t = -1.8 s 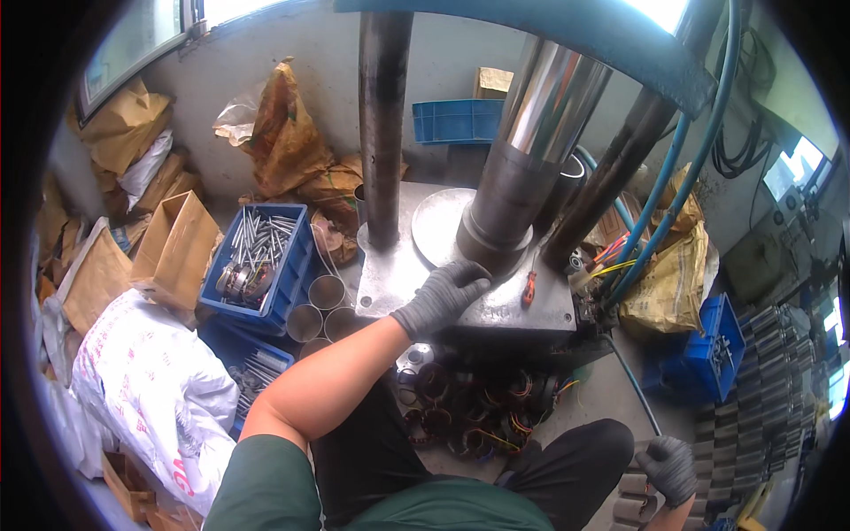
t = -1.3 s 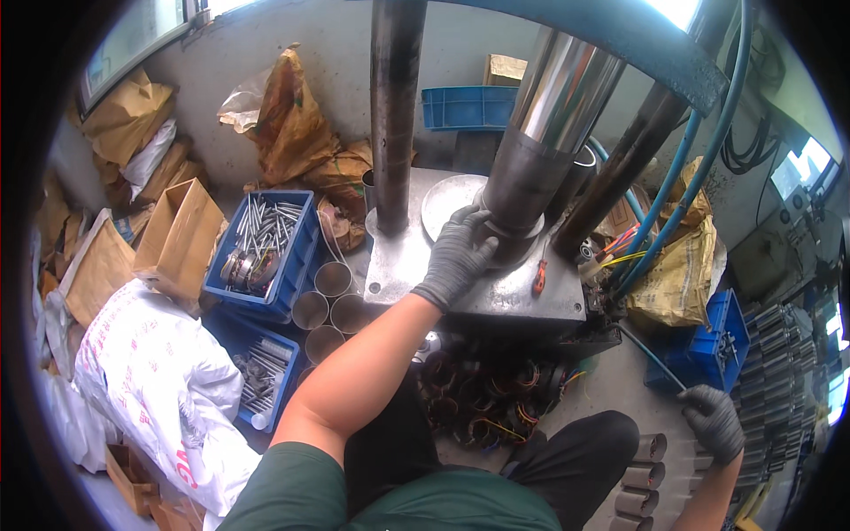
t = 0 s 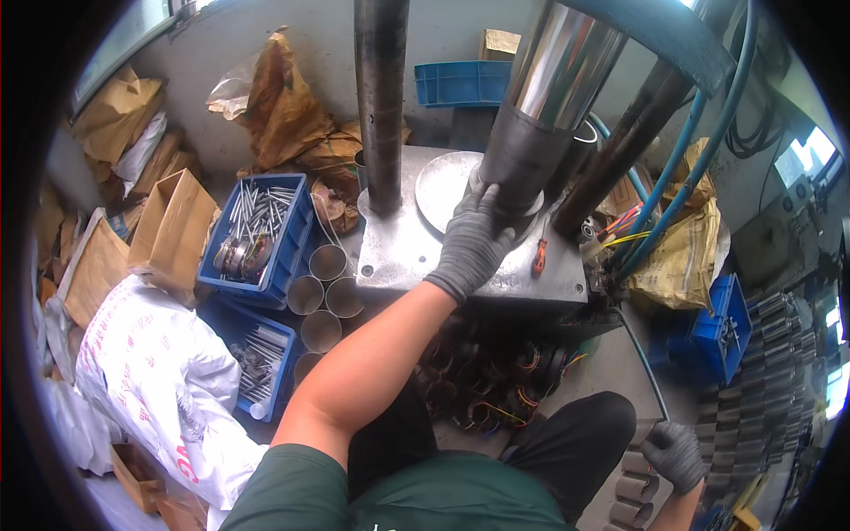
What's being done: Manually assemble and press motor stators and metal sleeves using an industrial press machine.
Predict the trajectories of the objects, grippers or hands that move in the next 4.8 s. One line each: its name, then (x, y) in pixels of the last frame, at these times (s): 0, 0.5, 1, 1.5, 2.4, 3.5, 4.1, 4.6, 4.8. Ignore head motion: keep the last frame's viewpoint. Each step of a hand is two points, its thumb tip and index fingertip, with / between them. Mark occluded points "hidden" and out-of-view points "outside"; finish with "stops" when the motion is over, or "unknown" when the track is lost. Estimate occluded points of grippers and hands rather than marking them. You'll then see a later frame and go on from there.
dark metal guide cylinder: (518, 166) (517, 169) (516, 169) (514, 173) (512, 179) (509, 183) (509, 181) (517, 182) (517, 182)
press lever with ball knob: (648, 369) (646, 364) (647, 362) (649, 361) (650, 354) (649, 356) (651, 353) (688, 304) (689, 301)
right hand: (648, 444)/(648, 436) (653, 437)/(657, 434) (660, 429)/(663, 432) (659, 433)/(665, 431) (671, 426)/(667, 410) (674, 427)/(663, 421) (687, 414)/(681, 400) (756, 262)/(758, 249) (749, 255)/(749, 245)

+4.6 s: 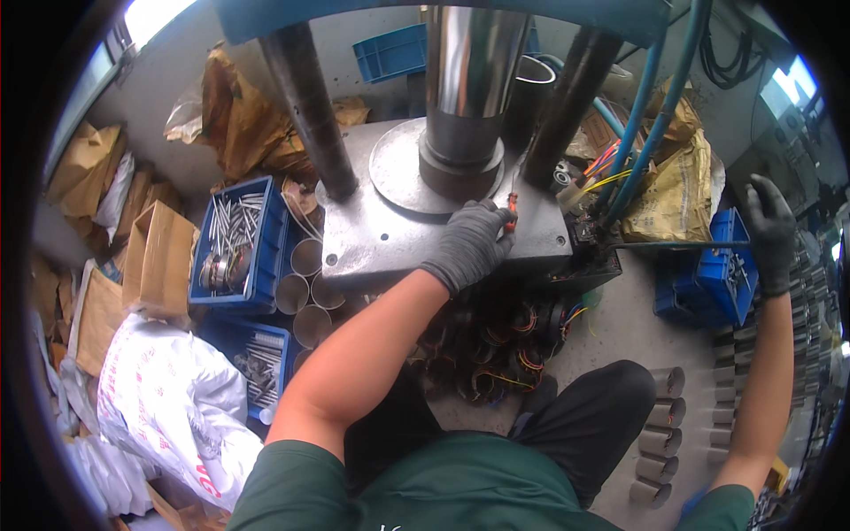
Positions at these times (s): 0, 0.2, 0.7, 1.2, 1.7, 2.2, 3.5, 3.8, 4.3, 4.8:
shiny steel sleeve: (471, 60) (471, 60) (471, 60) (471, 60) (471, 60) (471, 60) (529, 171) (551, 289) (562, 286) (592, 346)
dark metal guide cylinder: (462, 137) (462, 137) (462, 137) (462, 137) (462, 137) (462, 137) (445, 145) (501, 174) (462, 162) (498, 204)
press lever with ball knob: (684, 244) (685, 241) (690, 241) (691, 241) (690, 242) (677, 301) (688, 321) stops
orange-handled screwdriver: (511, 210) (519, 196) (537, 191) stops
left hand: (508, 237)/(508, 216) (523, 243)/(524, 223) (538, 269)/(542, 231) (527, 266)/(518, 248) (513, 239)/(505, 230) (505, 198)/(513, 208) (460, 188)/(470, 177) (455, 189)/(457, 187) (496, 153)/(485, 149) (519, 160)/(510, 161)
right hand: (754, 192)/(754, 178) (745, 185)/(744, 174) (743, 184)/(740, 174) (741, 187)/(739, 178) (738, 190)/(737, 180) (710, 344)/(711, 325) (536, 253)/(515, 208) (557, 329)/(542, 295) (552, 313)/(539, 299) (571, 372)/(567, 345)

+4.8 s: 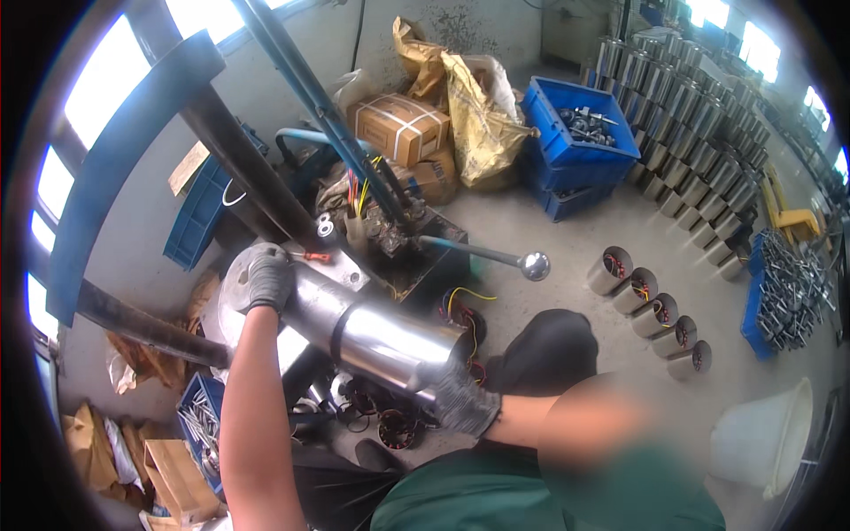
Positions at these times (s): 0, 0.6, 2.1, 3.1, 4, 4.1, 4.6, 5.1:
shiny steel sleeve: (398, 352) (567, 282) (576, 299) (583, 251) stops
dark metal guide cylinder: (292, 295) (290, 306) (294, 317) (313, 305) (311, 311) (313, 311) (256, 264) (227, 251)
left hand: (279, 254)/(280, 256) (269, 248)/(268, 252) (268, 252)/(269, 255) (283, 249)/(282, 252) (279, 321)/(269, 324) (287, 324)/(296, 324) (231, 302)/(260, 275) (235, 287)/(254, 268)
right hand: (408, 380)/(396, 359) (563, 304)/(566, 306) (577, 308)/(571, 306) (551, 284)/(550, 278) (322, 315)/(323, 298) (321, 318)/(318, 302) (262, 302)/(255, 272) (208, 280)/(211, 270)

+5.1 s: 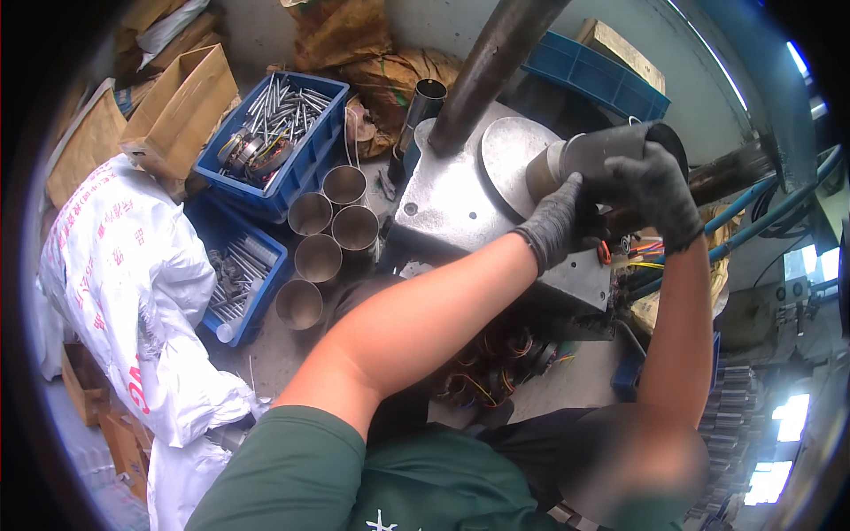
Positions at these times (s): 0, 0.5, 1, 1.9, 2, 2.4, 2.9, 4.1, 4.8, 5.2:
orange-handled screwdriver: (603, 250) (603, 250) (603, 250) (603, 250) (603, 250) (603, 250) (603, 250) (603, 250) (616, 243) (665, 282)
motor stator with colored wires: hidden hidden hidden (509, 352) (524, 350) (606, 314) (604, 307) (572, 261) (562, 248) (562, 246)
left hand: (584, 177)/(606, 199) (566, 174)/(560, 174) (567, 155)/(574, 169) (580, 175)/(583, 188) (584, 184)/(588, 196) (594, 284)/(588, 265) (589, 296)/(593, 269) (541, 268)/(564, 226) (531, 256)/(560, 208) (557, 246)/(556, 214)
right hand: (615, 162)/(613, 156) (617, 113)/(606, 104) (553, 287)/(552, 269) (514, 345)/(511, 331) (540, 338)/(534, 326) (644, 303)/(624, 298) (644, 300)/(628, 286) (596, 279)/(604, 255) (615, 253)/(622, 244) (678, 293)/(676, 283)

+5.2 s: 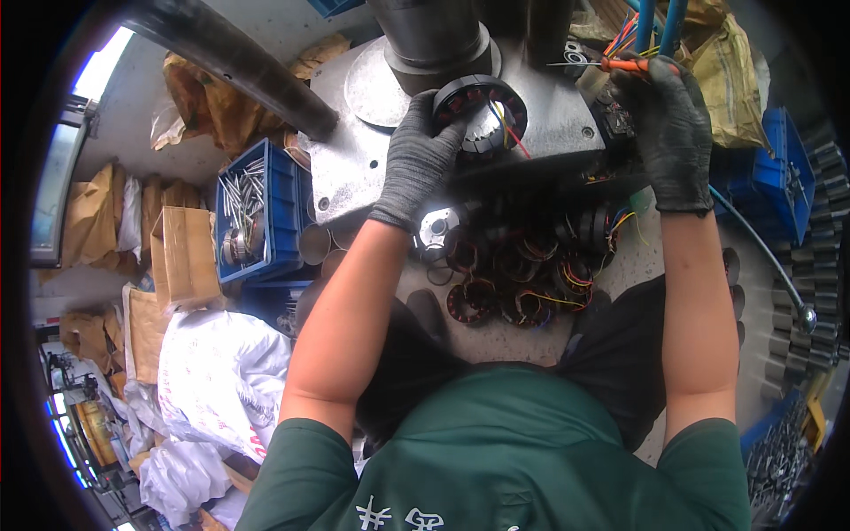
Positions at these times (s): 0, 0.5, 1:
orange-handled screwdriver: (622, 65) (654, 106) (654, 177)
left hand: (466, 126)/(447, 97) (449, 123)/(446, 96) (457, 130)/(450, 102)
right hand: (652, 66)/(641, 56) (670, 113)/(662, 82) (664, 186)/(675, 125)

